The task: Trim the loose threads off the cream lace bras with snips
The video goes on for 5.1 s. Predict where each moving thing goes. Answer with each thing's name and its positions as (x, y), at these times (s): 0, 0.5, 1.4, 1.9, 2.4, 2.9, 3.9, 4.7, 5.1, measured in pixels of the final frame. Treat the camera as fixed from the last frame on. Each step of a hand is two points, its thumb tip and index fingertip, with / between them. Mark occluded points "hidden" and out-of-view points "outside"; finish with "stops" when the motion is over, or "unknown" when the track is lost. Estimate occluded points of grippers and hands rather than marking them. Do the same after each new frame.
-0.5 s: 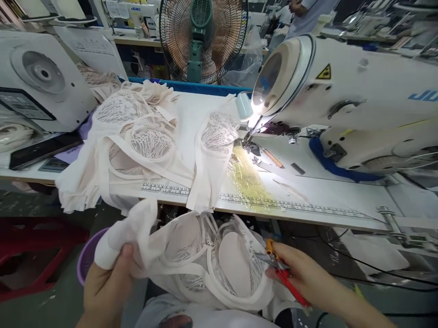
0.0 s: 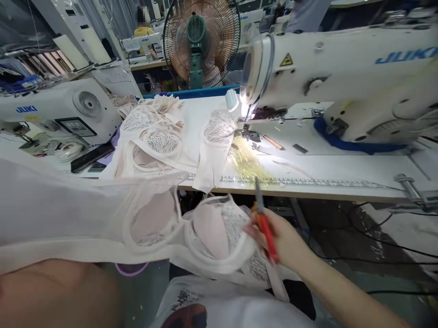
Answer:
red and orange scissors: (263, 221) (282, 222) (298, 247) (291, 219) (296, 222) (291, 218) (300, 219) (288, 217) (276, 225)
cream lace bra: (181, 232) (243, 247) (259, 235) (262, 235) (263, 229) (259, 227) (266, 226) (263, 232) (258, 238)
right hand: (241, 227)/(254, 228) (269, 239)/(273, 235) (281, 247)/(292, 246) (278, 218)/(285, 215) (276, 215)/(286, 220) (271, 211)/(281, 217) (282, 221)/(293, 218) (282, 226)/(293, 220) (283, 230)/(289, 230)

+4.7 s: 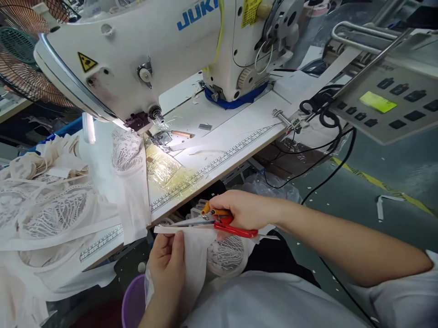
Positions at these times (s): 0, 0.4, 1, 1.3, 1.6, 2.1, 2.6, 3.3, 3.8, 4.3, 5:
red and orange scissors: (218, 221) (216, 235) (226, 230) (221, 231) (217, 236) (222, 229) (217, 231) (226, 239) (222, 217) (214, 217) (214, 203)
cream lace bra: (207, 255) (205, 266) (203, 263) (200, 264) (216, 266) (214, 257) (216, 261) (206, 262) (204, 261) (200, 267) (199, 263)
left hand: (180, 230)/(181, 230) (190, 238)/(195, 240) (191, 242)/(194, 242) (176, 248)/(172, 241) (212, 245)/(215, 243) (204, 233)/(205, 247) (209, 240)/(215, 244) (198, 237)/(200, 246) (188, 242)/(194, 242) (190, 243)/(195, 248) (193, 226)/(196, 234)
right hand: (218, 236)/(221, 223) (224, 233)/(225, 234) (216, 237)/(231, 231) (216, 240)/(228, 232) (220, 247)/(226, 237) (218, 240)/(227, 229) (222, 236)/(225, 230) (212, 247)/(220, 241) (200, 230)/(213, 224) (192, 237)/(201, 224) (186, 220)/(205, 211)

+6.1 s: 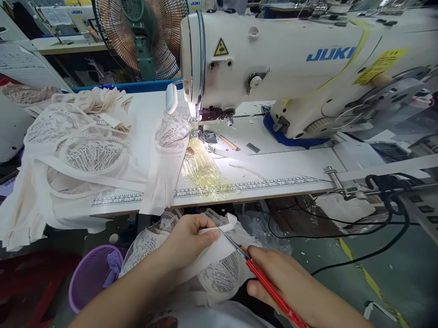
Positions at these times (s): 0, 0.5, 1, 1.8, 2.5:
red and orange scissors: (255, 268) (257, 265) (259, 262) (272, 242) (240, 246)
cream lace bra: (216, 266) (213, 268) (210, 267) (211, 266) (205, 262)
left hand: (222, 232)/(214, 241) (221, 233)/(216, 241) (222, 234)/(217, 238) (219, 234)/(217, 236) (201, 224)/(202, 218)
right hand: (241, 282)/(259, 276) (244, 279)/(264, 276) (249, 281)/(268, 274) (253, 249)/(268, 256) (215, 240)/(223, 241)

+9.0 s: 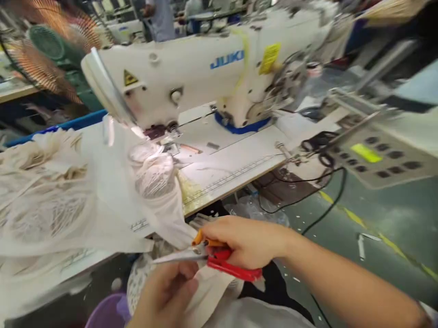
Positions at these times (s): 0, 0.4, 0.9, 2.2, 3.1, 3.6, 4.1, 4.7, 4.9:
red and orange scissors: (212, 255) (185, 255) (187, 251) (229, 291) (221, 291) (229, 274) (279, 243) (231, 276) (227, 278)
cream lace bra: (211, 290) (195, 295) (200, 285) (187, 287) (189, 293) (202, 291) (208, 280) (203, 300) (202, 303)
left hand: (192, 281)/(187, 293) (177, 289)/(170, 293) (181, 276)/(173, 287) (180, 268)/(180, 273) (182, 269)/(183, 279) (203, 280)/(199, 262) (182, 269)/(184, 272) (201, 285)/(198, 292) (196, 283)/(196, 290)
right hand: (214, 264)/(217, 255) (195, 263)/(200, 252) (195, 256)/(200, 246) (230, 321)/(240, 297) (214, 308)/(232, 303) (210, 281)/(215, 274) (258, 238)/(262, 235) (217, 272)/(227, 273) (216, 288)/(228, 274)

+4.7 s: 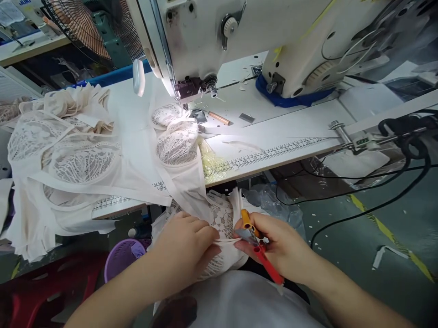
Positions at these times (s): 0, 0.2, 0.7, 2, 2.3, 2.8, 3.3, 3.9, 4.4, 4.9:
red and orange scissors: (256, 244) (252, 245) (252, 252) (253, 247) (261, 249) (271, 209) (255, 130) (265, 132) stops
cream lace bra: (218, 257) (217, 259) (205, 261) (208, 257) (208, 262) (203, 261) (196, 253) (190, 253) (189, 258) (200, 255)
left hand: (217, 245)/(213, 250) (214, 242)/(212, 248) (194, 242)/(201, 242) (191, 233)/(177, 236) (192, 243)/(187, 241) (195, 223)/(196, 226) (182, 212)/(179, 213) (161, 217)/(158, 219) (156, 235)/(153, 239) (165, 234)/(166, 237)
right hand: (235, 238)/(245, 241) (232, 251)/(247, 243) (236, 254)/(252, 254) (244, 248)/(255, 246) (248, 251)/(253, 251) (256, 215)/(274, 216) (264, 131)/(265, 129) (205, 232)/(205, 228) (208, 243)/(212, 239) (218, 232)/(225, 240)

